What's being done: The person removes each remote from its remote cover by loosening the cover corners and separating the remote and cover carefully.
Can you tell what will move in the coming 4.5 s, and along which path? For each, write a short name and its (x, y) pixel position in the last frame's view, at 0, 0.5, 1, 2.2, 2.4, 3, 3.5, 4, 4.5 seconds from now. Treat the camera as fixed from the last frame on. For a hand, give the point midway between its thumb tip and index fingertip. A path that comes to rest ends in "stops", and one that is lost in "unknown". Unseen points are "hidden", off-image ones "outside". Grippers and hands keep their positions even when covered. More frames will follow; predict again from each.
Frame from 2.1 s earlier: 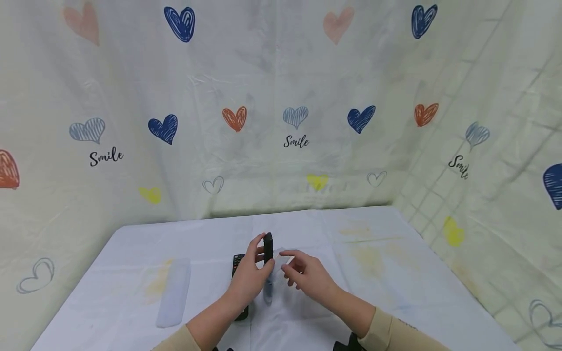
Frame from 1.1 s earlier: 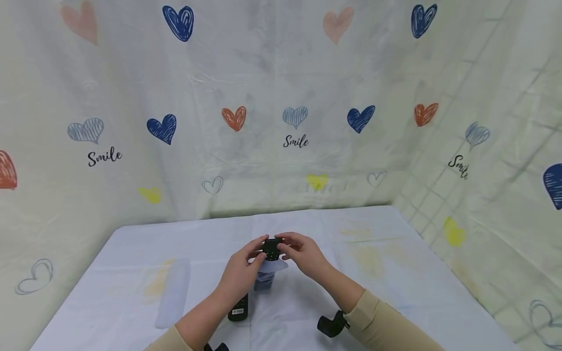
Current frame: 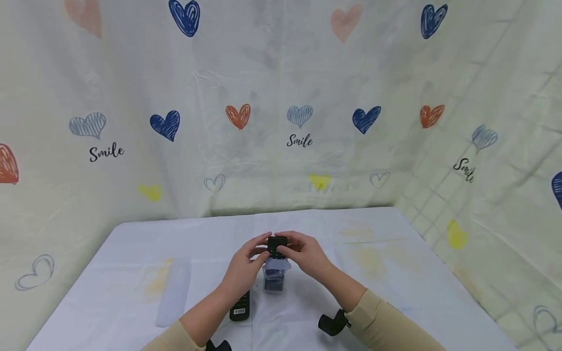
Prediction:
black remote with red button: (276, 263) (285, 249) (289, 244) (295, 241) (295, 242) (295, 245) (296, 249) (296, 241) (296, 242)
translucent silicone remote cover: (275, 274) (284, 260) (285, 256) (292, 254) (293, 255) (293, 257) (293, 261) (291, 252) (291, 254)
left hand: (278, 244) (280, 259) (277, 261) (286, 262) (287, 265) (287, 269) (286, 274) (288, 261) (287, 265)
right hand: (284, 242) (298, 225) (304, 221) (309, 216) (310, 216) (311, 218) (310, 221) (314, 213) (313, 215)

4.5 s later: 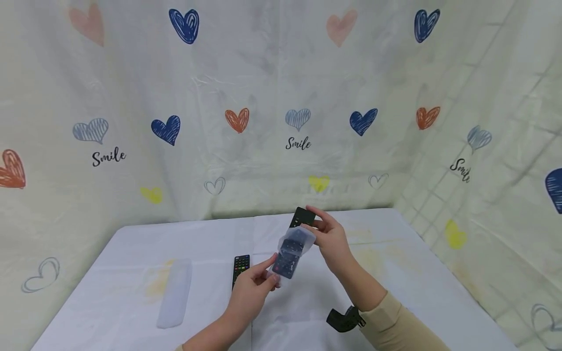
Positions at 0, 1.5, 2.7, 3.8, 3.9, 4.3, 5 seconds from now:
black remote with red button: (294, 243) (294, 240) (293, 241) (292, 239) (293, 239) (299, 233) (312, 224)
translucent silicone remote cover: (290, 254) (290, 256) (287, 264) (284, 270) (284, 270) (281, 277) (266, 279)
left hand: (286, 265) (286, 265) (284, 265) (284, 265) (285, 264) (281, 273) (268, 267)
right hand: (311, 216) (308, 213) (309, 214) (308, 212) (308, 212) (316, 207) (332, 198)

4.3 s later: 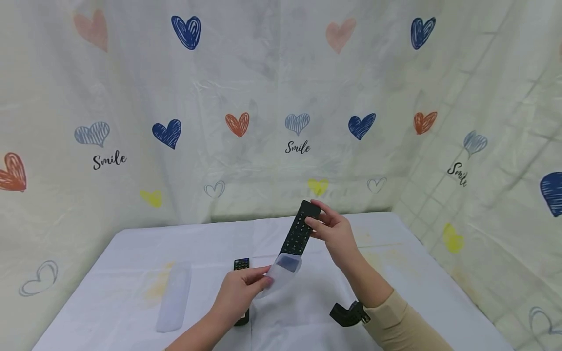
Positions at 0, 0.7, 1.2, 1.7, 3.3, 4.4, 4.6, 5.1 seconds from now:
black remote with red button: (299, 236) (311, 227) (307, 240) (303, 254) (301, 263) (289, 262) (289, 262) (284, 261)
translucent silicone remote cover: (281, 279) (266, 282) (241, 274) (181, 273) (146, 296) stops
left hand: (281, 275) (268, 269) (239, 262) (179, 261) (148, 272) (292, 272) (289, 270) (274, 261)
right hand: (316, 210) (331, 201) (321, 212) (313, 227) (309, 235) (297, 234) (299, 235) (304, 251)

